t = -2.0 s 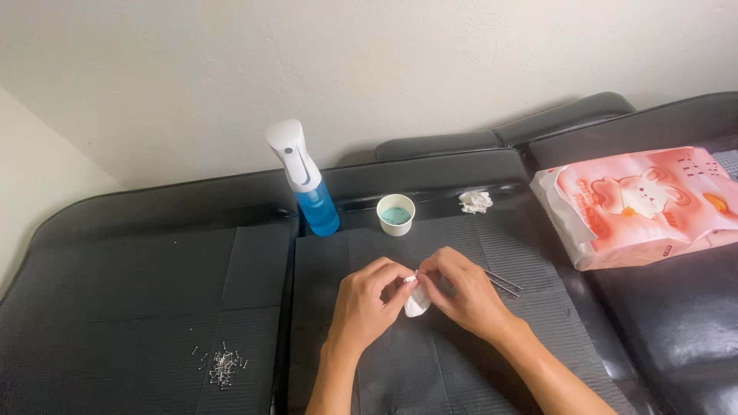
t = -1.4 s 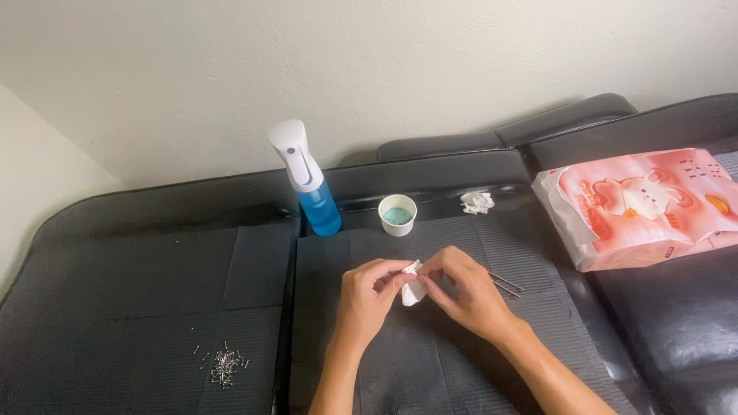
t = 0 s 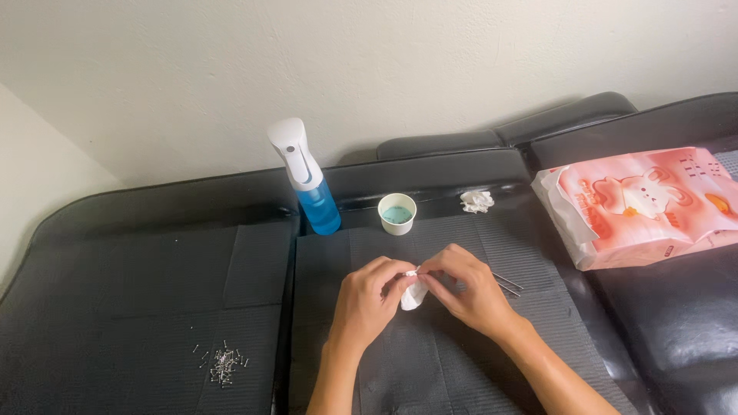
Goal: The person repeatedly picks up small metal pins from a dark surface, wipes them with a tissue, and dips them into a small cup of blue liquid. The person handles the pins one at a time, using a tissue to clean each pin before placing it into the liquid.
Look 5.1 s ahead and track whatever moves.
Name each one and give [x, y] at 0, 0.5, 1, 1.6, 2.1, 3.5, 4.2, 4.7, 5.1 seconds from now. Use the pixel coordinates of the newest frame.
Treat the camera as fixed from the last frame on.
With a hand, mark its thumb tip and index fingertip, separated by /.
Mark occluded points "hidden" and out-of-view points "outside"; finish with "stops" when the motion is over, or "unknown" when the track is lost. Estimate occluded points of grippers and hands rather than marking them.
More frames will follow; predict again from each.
crumpled white tissue: [414, 292] [408, 290] [414, 292] [410, 279] [399, 264] [200, 383] [382, 268] [369, 262] [371, 261]
long metal tweezers: [505, 284] [505, 284] [505, 284] [505, 284] [505, 284] [505, 284] [465, 265] [438, 186] [390, 196]
left hand: [414, 277]/[414, 274] [404, 274]/[406, 280] [409, 279]/[413, 273] [400, 270]/[398, 272] [383, 256]/[394, 248] [172, 386]/[179, 370] [371, 257]/[375, 251] [352, 254]/[357, 246] [355, 251]/[361, 247]
right hand: [422, 276]/[420, 276] [432, 275]/[434, 278] [420, 277]/[419, 279] [438, 265]/[439, 272] [439, 263]/[438, 270] [297, 315]/[296, 318] [473, 285]/[481, 275] [436, 192]/[446, 193] [392, 198]/[394, 196]

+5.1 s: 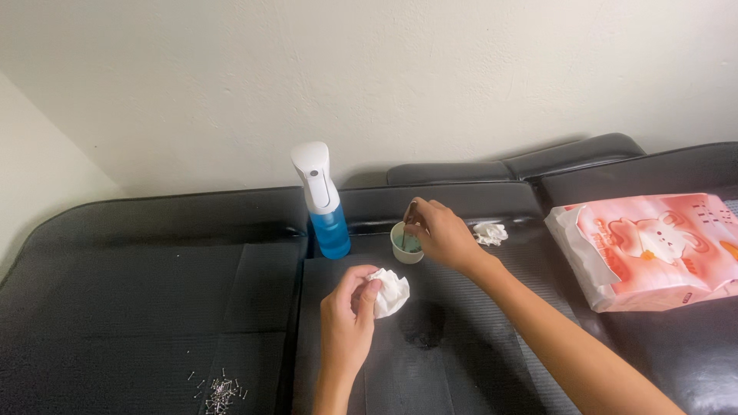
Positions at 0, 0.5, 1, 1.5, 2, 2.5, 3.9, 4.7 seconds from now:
long metal tweezers: [407, 225] [407, 223] [415, 225] [439, 290] [483, 316] hidden [487, 299] [487, 299]
left hand: [374, 281]/[379, 277] [375, 283]/[379, 278] [372, 280]/[376, 275] [369, 282]/[373, 278] [375, 285]/[378, 282] [380, 289]/[383, 284] stops
right hand: [409, 227]/[411, 225] [406, 226]/[410, 221] [421, 223]/[421, 224] [445, 295]/[446, 295] [480, 307]/[481, 267] [457, 291]/[451, 287] [442, 307]/[436, 309] [440, 309]/[435, 310]

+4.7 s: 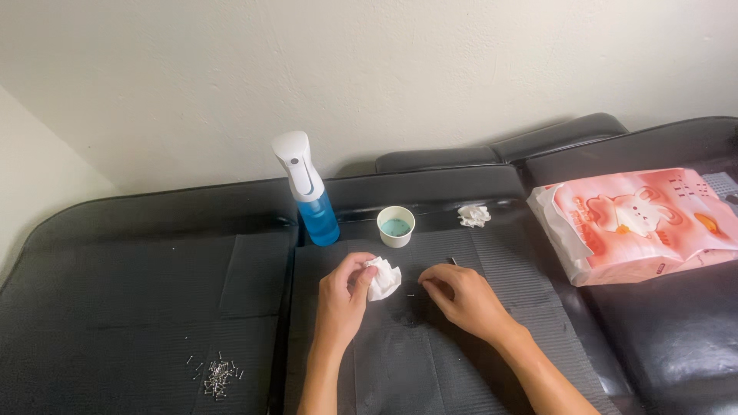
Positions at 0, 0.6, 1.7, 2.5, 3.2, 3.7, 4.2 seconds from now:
crumpled white tissue: [384, 279] [384, 280] [386, 282] [388, 285] [416, 306] stops
left hand: [373, 269]/[377, 264] [373, 270]/[377, 264] [374, 271]/[379, 266] [379, 272]/[386, 270] [411, 292]/[414, 290] stops
right hand: [427, 286]/[422, 288] [425, 287]/[421, 290] [410, 300]/[410, 297] [425, 285]/[425, 294] [418, 281]/[414, 287] [416, 283]/[412, 286] [413, 287]/[417, 285]

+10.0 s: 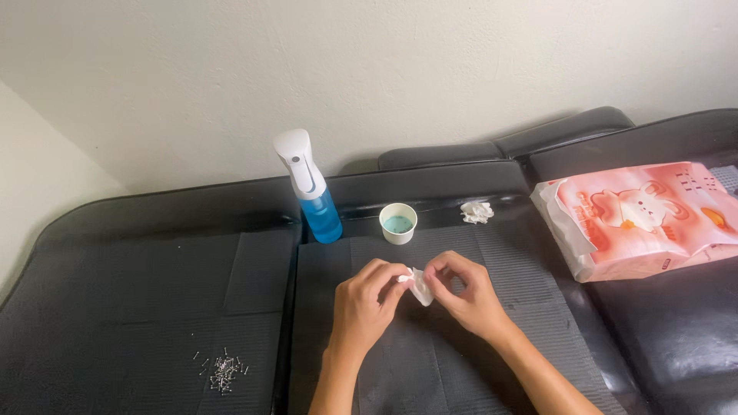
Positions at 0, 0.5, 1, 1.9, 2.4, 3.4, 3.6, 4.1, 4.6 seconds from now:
right hand: [424, 276]/[425, 284] [425, 275]/[424, 282] [419, 280]/[423, 288] [419, 282]/[420, 289] [418, 286]/[418, 290] [429, 276]/[435, 283] [430, 272]/[429, 267] [428, 276]/[424, 276] [424, 280]/[422, 282]

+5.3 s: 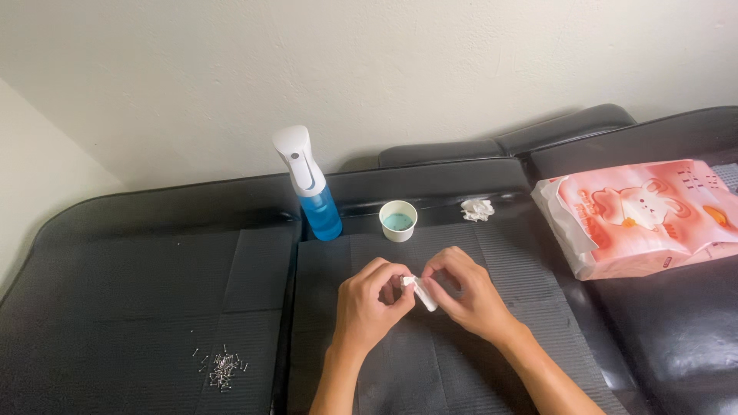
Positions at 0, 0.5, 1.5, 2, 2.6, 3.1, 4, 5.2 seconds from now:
crumpled white tissue: [422, 293] [422, 291] [309, 294] [155, 377] [161, 377] [364, 269] [362, 257] [369, 259]
long metal tweezers: [463, 276] [463, 276] [463, 276] [463, 276] [463, 276] [463, 276] [422, 193] [404, 202]
small metal pin: hidden hidden [412, 251] [240, 362] hidden hidden hidden hidden
left hand: [409, 283]/[408, 284] [409, 284]/[411, 282] [290, 294]/[293, 284] [129, 390]/[135, 381] [135, 390]/[142, 380] [347, 266]/[347, 262] [348, 252]/[357, 255] [358, 251]/[364, 258]
right hand: [424, 280]/[424, 284] [427, 278]/[429, 283] [425, 252]/[425, 253] [251, 354]/[252, 360] [260, 335]/[258, 336] [464, 264]/[485, 274] [417, 196]/[423, 194] [404, 205]/[407, 203]

